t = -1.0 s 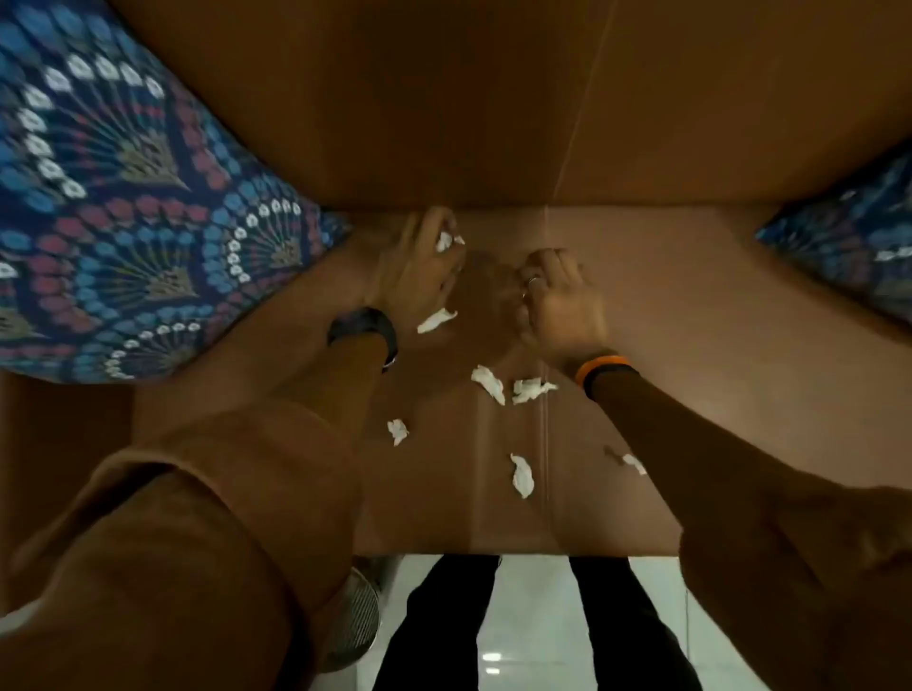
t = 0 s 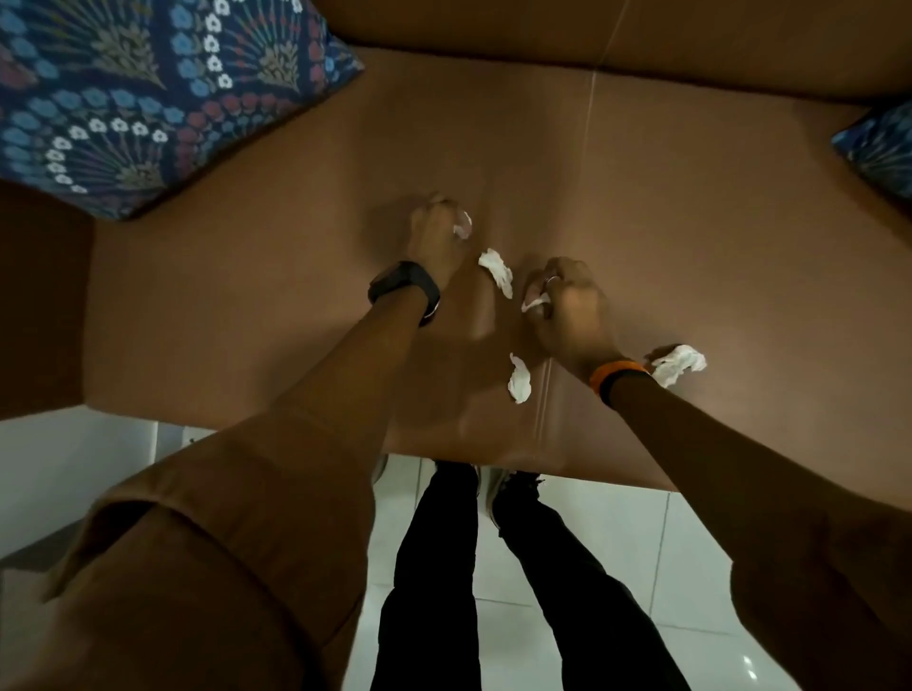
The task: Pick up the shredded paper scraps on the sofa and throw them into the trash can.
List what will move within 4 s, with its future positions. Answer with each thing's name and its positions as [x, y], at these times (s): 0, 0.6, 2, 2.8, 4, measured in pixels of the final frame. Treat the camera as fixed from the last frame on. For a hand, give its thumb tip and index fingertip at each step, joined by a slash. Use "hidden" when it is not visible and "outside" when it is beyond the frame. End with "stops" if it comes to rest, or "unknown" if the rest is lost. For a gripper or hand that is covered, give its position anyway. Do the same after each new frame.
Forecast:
white paper scrap: [463, 225] [309, 479] hidden hidden hidden
white paper scrap: [536, 301] [319, 491] hidden hidden hidden
white paper scrap: [385, 319] [385, 319] [414, 306] hidden hidden
white paper scrap: [519, 379] [519, 379] [519, 379] [489, 395] hidden
white paper scrap: [678, 363] [678, 363] [678, 363] [504, 421] hidden
left hand: [447, 228]/[459, 231] [318, 483]/[306, 469] [413, 310]/[411, 295] [478, 415]/[482, 406] [143, 368]/[66, 342]
right hand: [550, 309]/[540, 305] [327, 482]/[324, 478] [496, 281]/[482, 269] [512, 421]/[500, 417] [138, 369]/[135, 308]

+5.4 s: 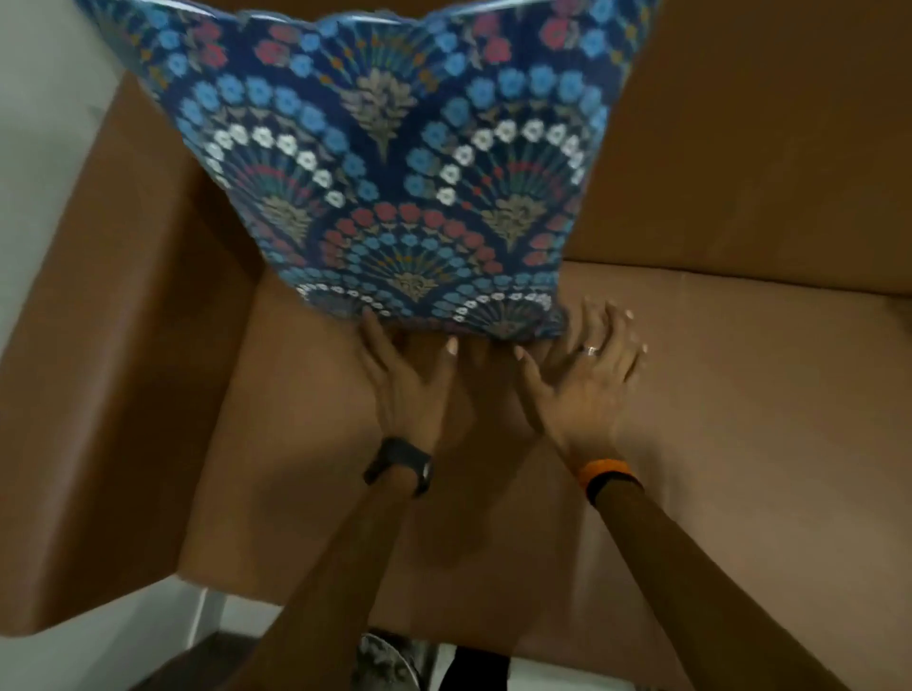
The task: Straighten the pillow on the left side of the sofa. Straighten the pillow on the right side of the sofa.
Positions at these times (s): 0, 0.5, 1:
left hand: [457, 341]/[366, 306] [845, 463]/[838, 382] outside
right hand: [519, 345]/[591, 298] outside outside

